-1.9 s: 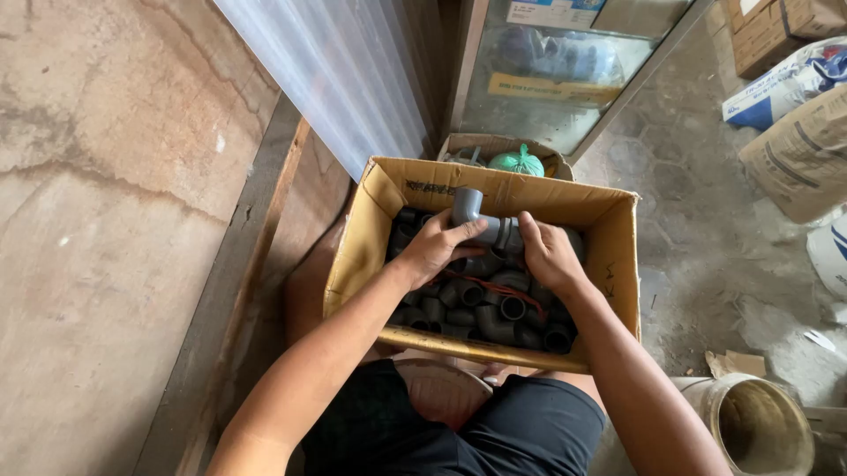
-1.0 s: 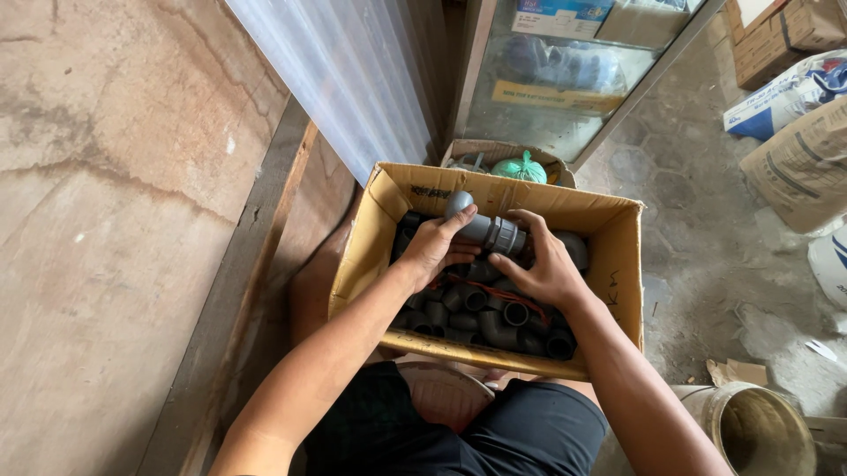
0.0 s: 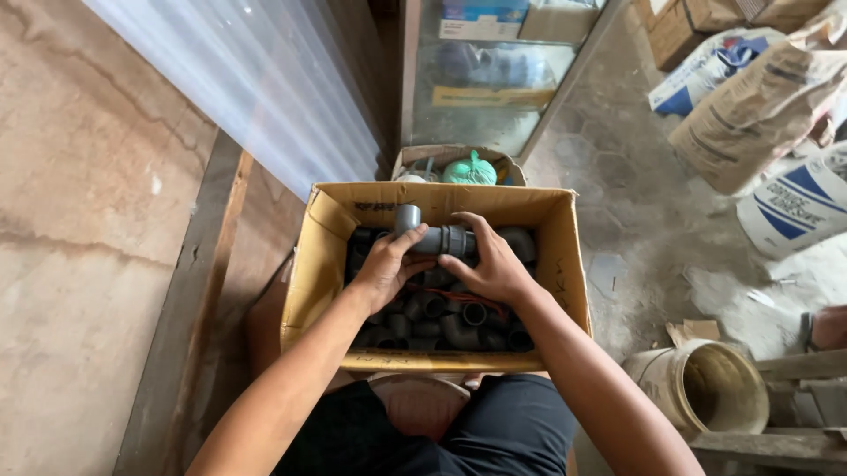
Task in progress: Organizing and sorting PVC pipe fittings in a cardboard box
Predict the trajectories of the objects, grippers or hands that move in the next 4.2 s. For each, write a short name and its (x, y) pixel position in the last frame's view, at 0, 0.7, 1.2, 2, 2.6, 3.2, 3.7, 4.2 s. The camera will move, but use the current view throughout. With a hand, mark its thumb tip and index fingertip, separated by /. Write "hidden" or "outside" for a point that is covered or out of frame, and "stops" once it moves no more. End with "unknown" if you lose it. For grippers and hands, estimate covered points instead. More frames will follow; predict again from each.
gray PVC elbow fitting: (412, 229) (420, 251) (422, 273) (395, 260) (405, 259) (413, 285) (399, 266) (427, 241)
gray PVC union threaded body: (443, 239) (440, 246) (443, 268) (490, 250) (469, 261) (449, 276) (473, 254) (449, 264)
gray ribbed PVC union nut: (455, 241) (450, 247) (451, 265) (504, 247) (482, 262) (461, 277) (481, 257) (455, 261)
left hand: (432, 222)/(428, 228) (435, 284)/(434, 238) (442, 289)/(426, 266) (416, 269)/(402, 250) (422, 270)/(404, 235) (429, 294)/(411, 295) (418, 271)/(403, 278) (430, 222)/(424, 229)
right hand: (444, 260)/(455, 212) (438, 257)/(439, 234) (439, 262)/(437, 259) (495, 247)/(493, 237) (469, 274)/(474, 235) (449, 293)/(451, 254) (475, 274)/(479, 239) (448, 285)/(455, 254)

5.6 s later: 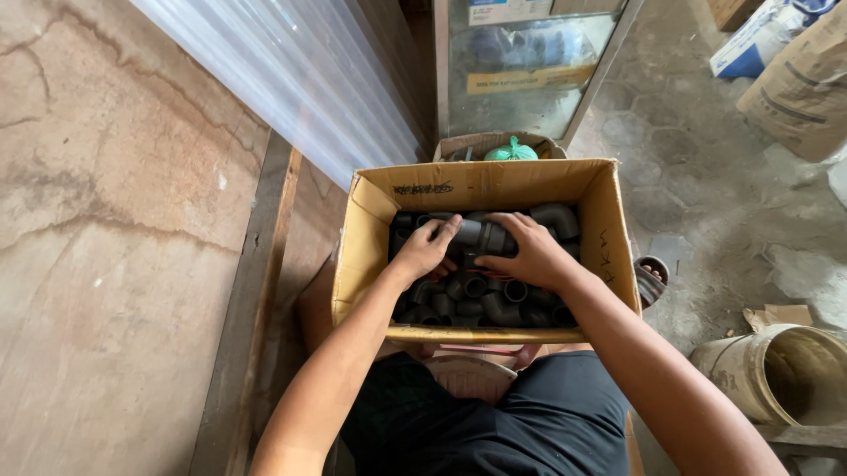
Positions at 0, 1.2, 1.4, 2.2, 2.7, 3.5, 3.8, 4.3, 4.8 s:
gray PVC elbow fitting: (458, 231) (482, 252) (482, 248) (482, 245) (484, 246) (463, 250) (466, 261) stops
gray PVC union threaded body: (482, 235) (484, 267) (485, 262) (484, 266) (487, 266) (483, 251) (478, 261) (483, 263) (485, 253)
gray ribbed PVC union nut: (494, 238) (486, 279) (487, 273) (486, 277) (487, 276) (494, 252) (486, 262) (493, 265) (498, 253)
gray PVC union socket end: hidden (488, 293) (488, 287) (487, 291) (488, 289) (508, 253) hidden hidden hidden
left hand: (474, 218)/(467, 230) (493, 320)/(471, 218) (491, 321)/(476, 215) (475, 304)/(476, 213) (479, 303)/(477, 216) (479, 264)/(456, 235) (480, 281)/(476, 244) (483, 276)/(479, 250) (484, 258)/(475, 249)
right hand: (478, 262)/(485, 215) (479, 310)/(467, 225) (475, 304)/(470, 222) (490, 307)/(481, 217) (498, 302)/(481, 216) (504, 271)/(487, 228) (494, 284)/(472, 244) (482, 286)/(480, 252) (484, 271)/(472, 241)

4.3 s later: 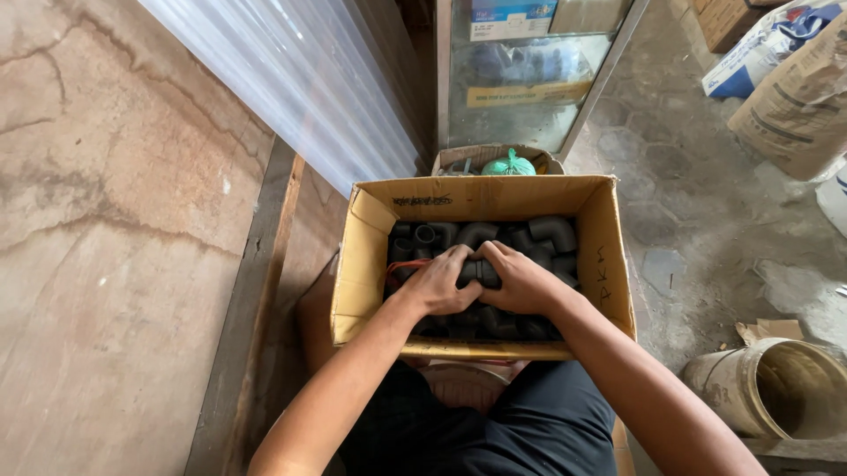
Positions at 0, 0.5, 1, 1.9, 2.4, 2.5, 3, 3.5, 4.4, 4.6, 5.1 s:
gray PVC elbow fitting: (466, 271) (465, 265) (463, 265) (453, 278) (448, 281) (447, 281) (444, 278) (454, 261) (469, 263) stops
gray PVC union threaded body: (479, 271) (481, 261) (484, 259) (477, 262) (476, 263) (475, 263) (472, 264) (479, 260) (498, 233) (482, 229) (454, 212)
gray ribbed PVC union nut: (488, 274) (494, 261) (496, 258) (488, 261) (488, 262) (487, 263) (484, 263) (490, 261) (513, 231) (499, 227) (464, 209)
gray PVC union socket end: hidden hidden hidden hidden hidden hidden hidden (504, 263) (525, 231) (512, 226) hidden
left hand: (479, 284)/(475, 258) (480, 266)/(471, 258) (484, 256)/(476, 260) (480, 248)/(476, 264) (480, 247)/(474, 262) (478, 246)/(473, 262) (473, 239)/(472, 255) (477, 256)/(476, 242) (446, 241)/(446, 228) (453, 226)/(448, 216) (449, 194)/(450, 219)
right hand: (477, 294)/(477, 260) (480, 279)/(469, 249) (478, 276)/(473, 249) (472, 277)/(468, 246) (473, 277)/(469, 244) (472, 277)/(469, 244) (472, 284)/(468, 247) (480, 269)/(483, 243) (505, 250)/(505, 215) (491, 247)/(493, 213) (456, 212)/(454, 188)

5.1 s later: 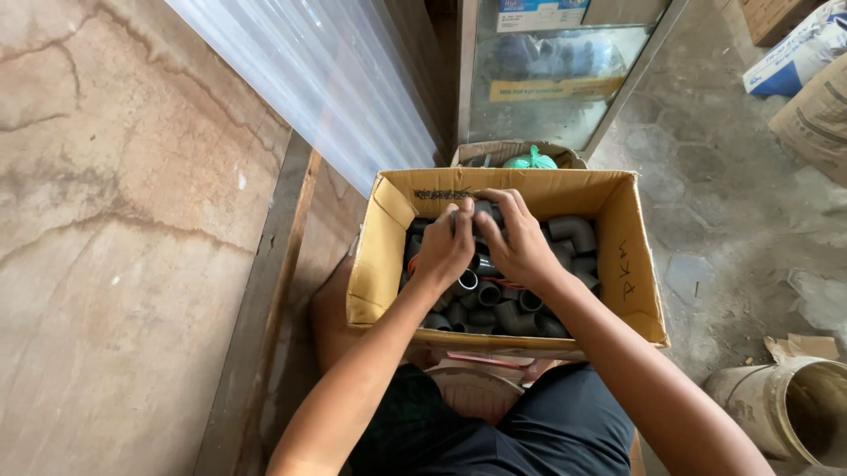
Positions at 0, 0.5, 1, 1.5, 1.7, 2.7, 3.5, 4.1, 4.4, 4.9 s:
gray PVC union threaded body: (476, 217) (490, 223) (492, 232) (480, 225) (471, 220) (475, 229) (479, 253) (476, 254) (472, 246) (475, 238)
gray ribbed PVC union nut: (487, 214) (496, 222) (500, 233) (491, 224) (487, 219) (489, 228) (493, 254) (491, 255) (492, 246) (501, 237)
gray PVC union socket end: hidden hidden hidden hidden hidden (504, 229) (509, 253) (507, 257) (510, 245) (516, 236)
left hand: (473, 198)/(472, 223) (475, 204)/(484, 243) (480, 211)/(476, 244) (471, 214)/(486, 241) (464, 210)/(482, 236) (473, 209)/(471, 247) (481, 240)/(478, 248) (477, 248)/(476, 237) (472, 234)/(474, 241) (482, 232)/(486, 243)
right hand: (479, 217)/(477, 192) (509, 204)/(497, 210) (497, 190)/(484, 226) (491, 213)/(489, 213) (481, 226)/(485, 192) (498, 227)/(501, 186) (509, 256)/(505, 241) (500, 232)/(498, 225) (495, 265)/(496, 229) (499, 252)/(502, 218)

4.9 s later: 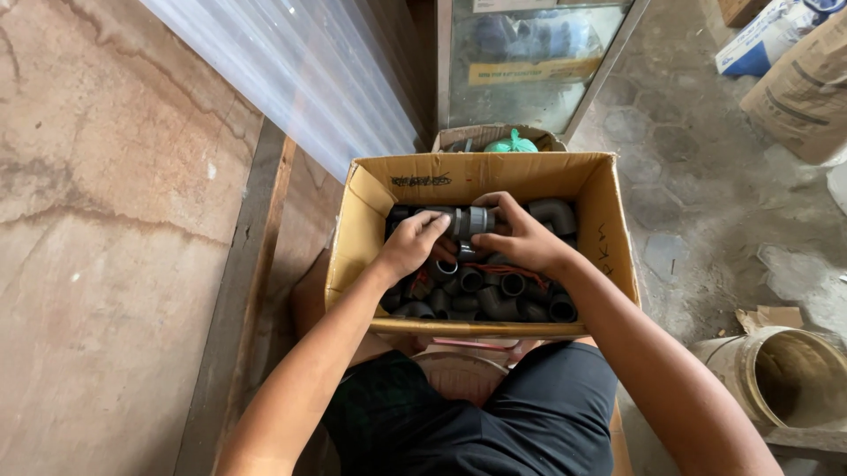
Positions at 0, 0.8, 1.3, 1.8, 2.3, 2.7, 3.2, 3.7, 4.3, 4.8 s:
gray PVC union threaded body: (450, 222) (426, 237) (437, 244) (437, 243) (430, 235) (426, 232) (421, 229) (424, 241) (433, 250) (434, 251)
gray ribbed PVC union nut: (476, 221) (476, 219) (477, 222) (469, 226) (452, 222) (455, 220) (446, 214) (443, 204) (443, 218) (446, 218)
gray PVC union socket end: (491, 219) (476, 218) (477, 222) (470, 226) (463, 221) (465, 219) (463, 215) (507, 199) (468, 208) (462, 224)
left hand: (457, 216)/(462, 227) (422, 210)/(438, 220) (471, 243)/(462, 204) (465, 236)/(458, 209) (456, 237)/(449, 207) (457, 232)/(447, 208) (451, 224)/(439, 206) (439, 214)/(433, 203) (454, 222)/(455, 220) (463, 233)/(457, 224)
right hand: (475, 236)/(477, 202) (498, 219)/(465, 195) (497, 216)/(470, 205) (481, 226)/(463, 211) (467, 234)/(469, 202) (466, 237)/(466, 205) (470, 231)/(473, 216) (516, 193)/(502, 197) (478, 222)/(469, 209) (469, 230)/(464, 230)

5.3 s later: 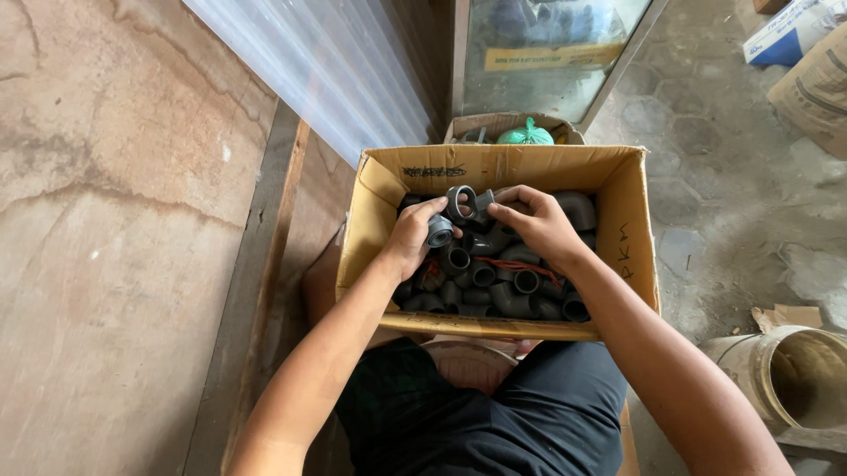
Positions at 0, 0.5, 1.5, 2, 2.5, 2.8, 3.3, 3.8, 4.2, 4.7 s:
gray PVC union threaded body: (439, 231) (440, 234) (444, 243) (448, 246) (450, 251) (450, 250) (444, 241) (436, 196) (454, 188) (457, 208)
gray ribbed PVC union nut: (461, 202) (461, 201) (471, 220) (475, 220) (480, 224) (480, 224) (474, 208) (474, 203) (489, 188) (481, 217)
gray PVC union socket end: (484, 205) (484, 200) (477, 223) (477, 223) (480, 224) (480, 224) (475, 208) (487, 199) (502, 188) (496, 216)
left hand: (451, 196)/(463, 198) (449, 199)/(461, 199) (467, 216)/(473, 209) (467, 219)/(470, 208) (478, 226)/(477, 210) (472, 220)/(477, 212) (460, 201)/(471, 214) (431, 166)/(430, 179) (448, 170)/(448, 171) (452, 193)/(442, 203)
right hand: (490, 207)/(494, 201) (487, 214)/(502, 182) (473, 236)/(480, 209) (474, 235)/(484, 202) (488, 225)/(491, 208) (481, 219)/(486, 203) (476, 225)/(480, 196) (476, 215)/(485, 185) (489, 195)/(498, 170) (480, 225)/(484, 200)

